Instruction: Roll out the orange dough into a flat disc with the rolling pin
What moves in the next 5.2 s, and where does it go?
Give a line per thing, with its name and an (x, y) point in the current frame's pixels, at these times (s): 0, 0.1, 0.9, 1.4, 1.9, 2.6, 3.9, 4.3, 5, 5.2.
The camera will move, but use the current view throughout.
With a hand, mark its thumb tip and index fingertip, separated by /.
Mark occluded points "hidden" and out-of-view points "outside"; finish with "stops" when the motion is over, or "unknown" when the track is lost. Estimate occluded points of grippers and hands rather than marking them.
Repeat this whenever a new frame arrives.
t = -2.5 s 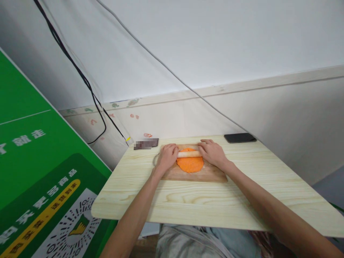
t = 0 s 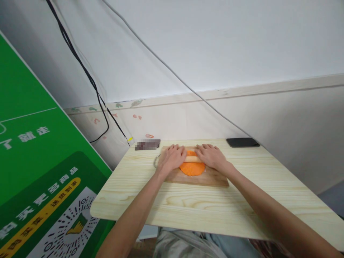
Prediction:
left hand: (184, 150)/(185, 150) (185, 153)/(185, 152) (182, 147)/(180, 140) (182, 160)/(182, 154) (182, 149)/(182, 149) (184, 161)/(183, 155) (185, 151)/(182, 151) (189, 164)/(185, 156) (188, 154)/(183, 150) (188, 160)/(184, 152)
right hand: (197, 150)/(197, 149) (197, 152)/(197, 151) (194, 147)/(194, 145) (197, 161)/(197, 150) (194, 148)/(194, 144) (197, 158)/(196, 150) (194, 151)/(193, 144) (195, 161)/(193, 151) (194, 153)/(193, 146) (195, 160)/(192, 151)

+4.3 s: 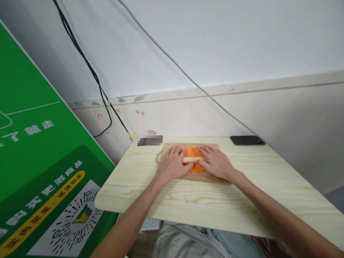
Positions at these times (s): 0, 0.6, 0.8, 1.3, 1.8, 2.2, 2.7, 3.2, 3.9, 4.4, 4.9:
wooden rolling pin: (194, 160) (194, 156) (194, 159) (195, 157) (193, 153) (192, 149) (192, 147) (192, 146) (193, 147) (193, 148) (194, 152)
left hand: (192, 161)/(187, 153) (191, 151)/(186, 147) (191, 157)/(187, 149) (190, 152)/(187, 147) (185, 144)/(183, 145) (182, 137)/(181, 140) (182, 133)/(180, 137) (182, 133)/(180, 136) (184, 137)/(182, 140) (185, 138)/(183, 141) (184, 143)/(184, 144)
right hand: (198, 158)/(196, 148) (197, 150)/(195, 143) (198, 157)/(195, 148) (197, 151)/(195, 145) (194, 143)/(199, 146) (197, 136)/(200, 142) (198, 133)/(200, 137) (199, 132)/(201, 134) (198, 136)/(200, 140) (199, 137)/(200, 140) (200, 142)/(200, 145)

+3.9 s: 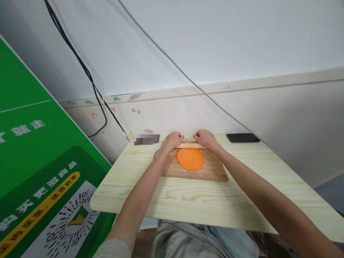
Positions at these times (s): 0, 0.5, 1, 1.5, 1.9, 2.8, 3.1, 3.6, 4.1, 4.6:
wooden rolling pin: (190, 145) (190, 146) (191, 150) (190, 154) stops
left hand: (181, 136)/(180, 138) (182, 137)/(180, 139) (181, 142)/(181, 142) (181, 146)/(185, 146) (184, 146)/(188, 146) (185, 146)/(191, 144) (184, 146)/(190, 146) (185, 145)/(190, 146) (185, 146)/(190, 149) (186, 147)/(190, 151)
right hand: (195, 134)/(197, 138) (196, 135)/(197, 138) (197, 140)/(197, 143) (200, 146)/(196, 146) (197, 147)/(193, 145) (197, 147)/(191, 143) (198, 148)/(190, 144) (197, 147)/(190, 144) (196, 147)/(192, 146) (196, 147)/(193, 149)

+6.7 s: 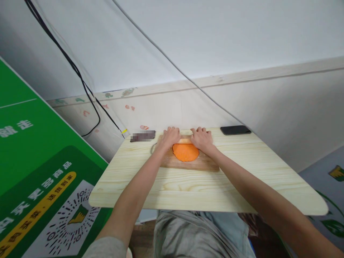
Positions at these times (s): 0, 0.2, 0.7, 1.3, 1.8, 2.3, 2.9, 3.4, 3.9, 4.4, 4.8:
right hand: (194, 134)/(194, 132) (194, 134)/(194, 132) (194, 130)/(194, 129) (193, 133)/(193, 132) (194, 131)/(194, 130) (194, 135)/(194, 134) (192, 132)/(192, 133) (196, 135)/(192, 135) (198, 145)/(198, 140) (196, 149)/(198, 142) (197, 141)/(199, 136)

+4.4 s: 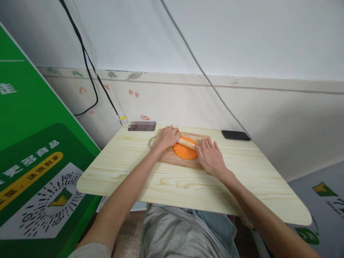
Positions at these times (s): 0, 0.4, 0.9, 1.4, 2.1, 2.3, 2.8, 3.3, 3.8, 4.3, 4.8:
right hand: (197, 148)/(199, 141) (199, 140)/(200, 136) (190, 157)/(200, 143) (199, 143)/(198, 137) (178, 172)/(189, 152) (182, 169)/(190, 149) (185, 166)/(192, 149) (193, 139)/(193, 133) (187, 142)/(190, 135) (191, 142)/(192, 135) (190, 143)/(189, 137)

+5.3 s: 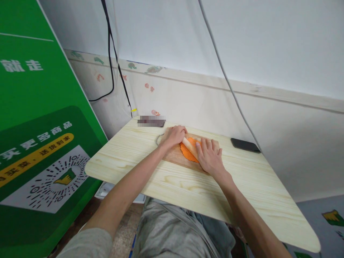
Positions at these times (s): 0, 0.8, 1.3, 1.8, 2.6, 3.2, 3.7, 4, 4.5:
wooden rolling pin: (193, 150) (195, 149) (195, 149) (197, 144) (195, 149) (195, 143) stops
left hand: (182, 131)/(187, 134) (182, 132)/(187, 133) (181, 133)/(187, 132) (181, 133)/(187, 133) (178, 136)/(185, 135) (182, 129)/(184, 129) (184, 125)/(184, 127) (183, 127)/(186, 128) (182, 130)/(186, 130)
right hand: (198, 146)/(200, 139) (204, 144)/(202, 140) (197, 150)/(198, 142) (211, 140)/(206, 141) (211, 149)/(208, 147) (212, 138)/(209, 141) (213, 136)/(211, 138) (212, 136)/(210, 139) (211, 138)/(209, 140)

